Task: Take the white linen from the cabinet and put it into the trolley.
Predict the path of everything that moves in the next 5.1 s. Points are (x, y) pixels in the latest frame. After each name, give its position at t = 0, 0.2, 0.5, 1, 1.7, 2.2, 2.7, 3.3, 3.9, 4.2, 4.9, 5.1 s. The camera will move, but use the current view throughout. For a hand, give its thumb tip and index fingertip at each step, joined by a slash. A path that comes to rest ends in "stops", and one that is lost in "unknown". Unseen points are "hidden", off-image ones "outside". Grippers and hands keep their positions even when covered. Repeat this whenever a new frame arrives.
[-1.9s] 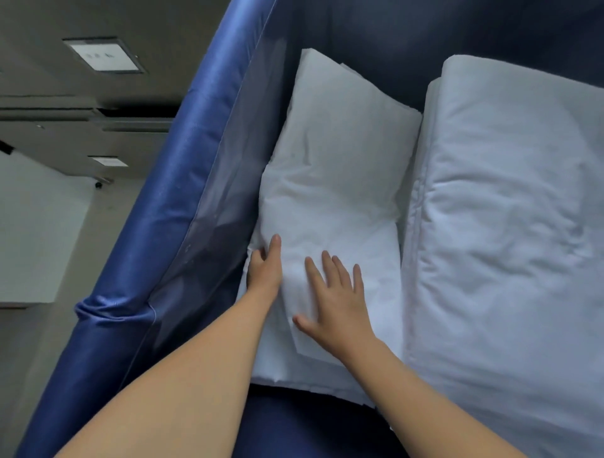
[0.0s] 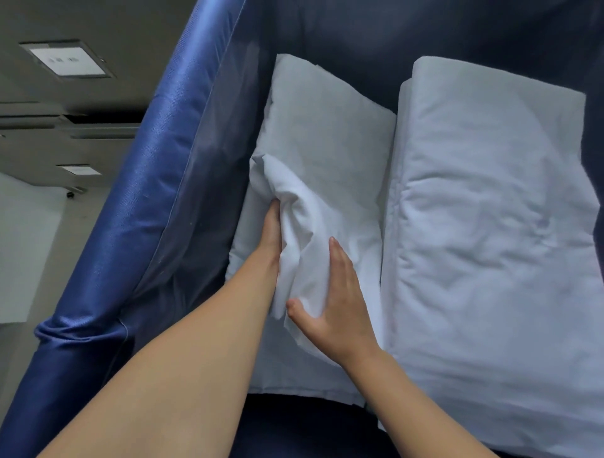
folded white linen: (321, 203) (322, 203) (318, 208) (316, 205) (317, 207) (315, 207) (313, 211) (309, 233) (312, 230) (311, 241) stops
right hand: (291, 297)/(333, 238) (309, 290)/(338, 237) (304, 274)/(324, 242) (293, 313)/(308, 279) (286, 305)/(301, 272) (292, 314)/(294, 279) (333, 297)/(371, 278) (335, 313)/(366, 279) (324, 178)/(344, 146) (307, 176)/(334, 143) (311, 189)/(336, 159) (305, 217)/(329, 193)

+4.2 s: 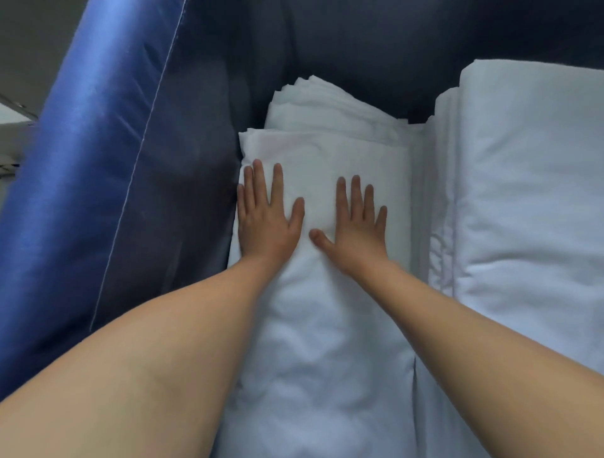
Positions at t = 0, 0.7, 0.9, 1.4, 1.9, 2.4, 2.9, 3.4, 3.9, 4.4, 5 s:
left hand: (297, 199)/(273, 167) (300, 221)/(272, 186) (302, 281)/(283, 242) (303, 364)/(286, 319) (261, 307)/(304, 310) unknown
right hand: (312, 228)/(345, 179) (319, 244)/(348, 201) (313, 285)/(343, 246) (311, 414)/(335, 360) (334, 333)/(334, 380) unknown

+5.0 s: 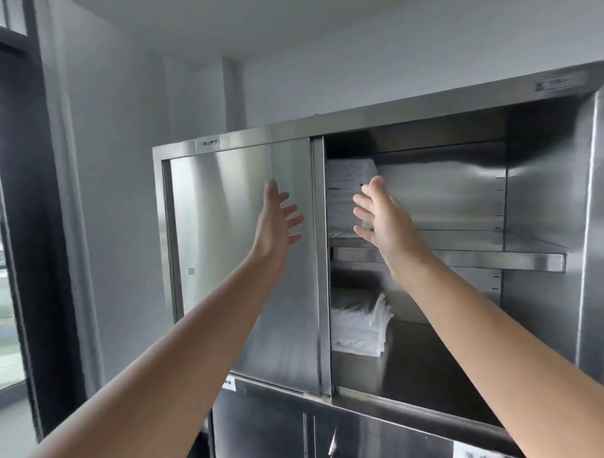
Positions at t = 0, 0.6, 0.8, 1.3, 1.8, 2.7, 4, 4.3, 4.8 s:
left hand: (272, 183)/(292, 193) (439, 171)/(463, 180) (498, 178)/(529, 189) outside unknown
right hand: (375, 176)/(361, 182) (597, 165)/(577, 172) outside unknown

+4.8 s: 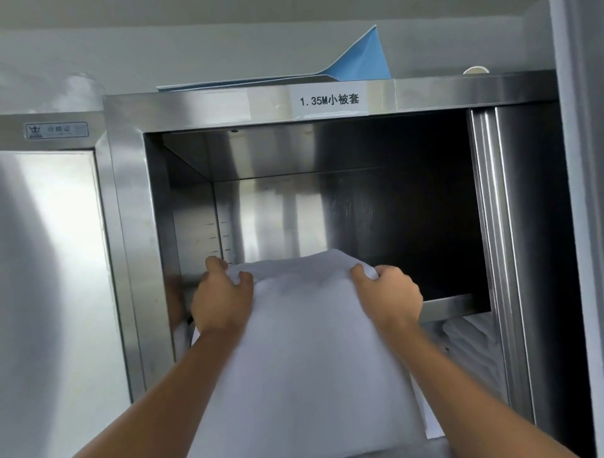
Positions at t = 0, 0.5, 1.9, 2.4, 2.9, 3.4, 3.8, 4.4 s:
folded white linen: (304, 349) (306, 362) (333, 370) (340, 406) (333, 411) (332, 403) (328, 383) outside
left hand: (239, 273)/(223, 268) (245, 273)/(215, 271) (240, 267)/(237, 285) (251, 284)/(226, 293) (240, 281)/(225, 298) (206, 240)/(199, 262) (197, 192)/(190, 219) (414, 104)/(392, 166)
right hand: (362, 264)/(373, 290) (362, 266)/(384, 293) (371, 240)/(375, 250) (379, 266)/(388, 289) (400, 278)/(398, 284) (424, 241)/(420, 251) (481, 195)/(480, 218) unknown

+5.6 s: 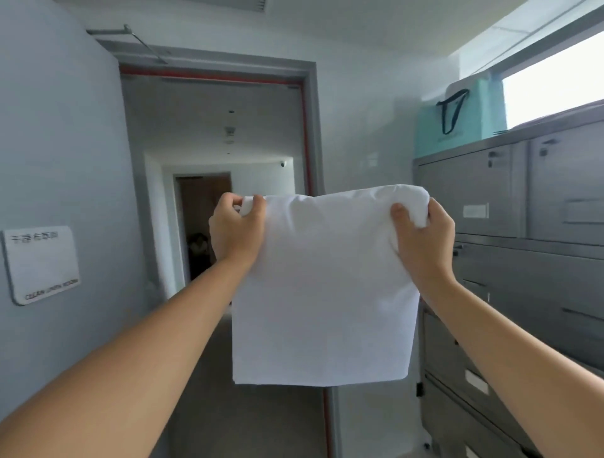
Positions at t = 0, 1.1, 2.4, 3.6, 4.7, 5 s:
folded white linen: (323, 288) outside outside outside outside outside
left hand: (255, 195)/(250, 206) outside outside outside outside outside
right hand: (399, 205)/(402, 218) outside outside outside outside outside

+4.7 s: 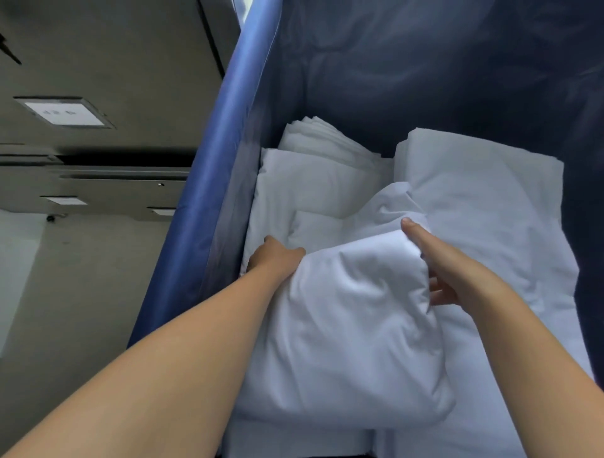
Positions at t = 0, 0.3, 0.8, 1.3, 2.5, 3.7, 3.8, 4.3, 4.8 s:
folded white linen: (344, 316) (345, 322) (348, 300) (350, 290) (327, 263) (328, 275) (329, 278) (318, 295) (306, 295)
left hand: (300, 249)/(274, 245) (307, 252)/(290, 254) (308, 234)/(300, 247) (324, 240)/(328, 248) (304, 235)/(287, 194) (290, 321)/(290, 326) (298, 339)/(297, 343) (264, 335)/(258, 335) (247, 377)/(214, 349)
right hand: (398, 223)/(395, 259) (387, 247)/(387, 248) (388, 236)/(381, 216) (391, 232)/(390, 213) (342, 255)/(347, 236) (307, 419)/(316, 339) (310, 423)/(318, 342) (272, 436)/(300, 343) (281, 441)/(288, 415)

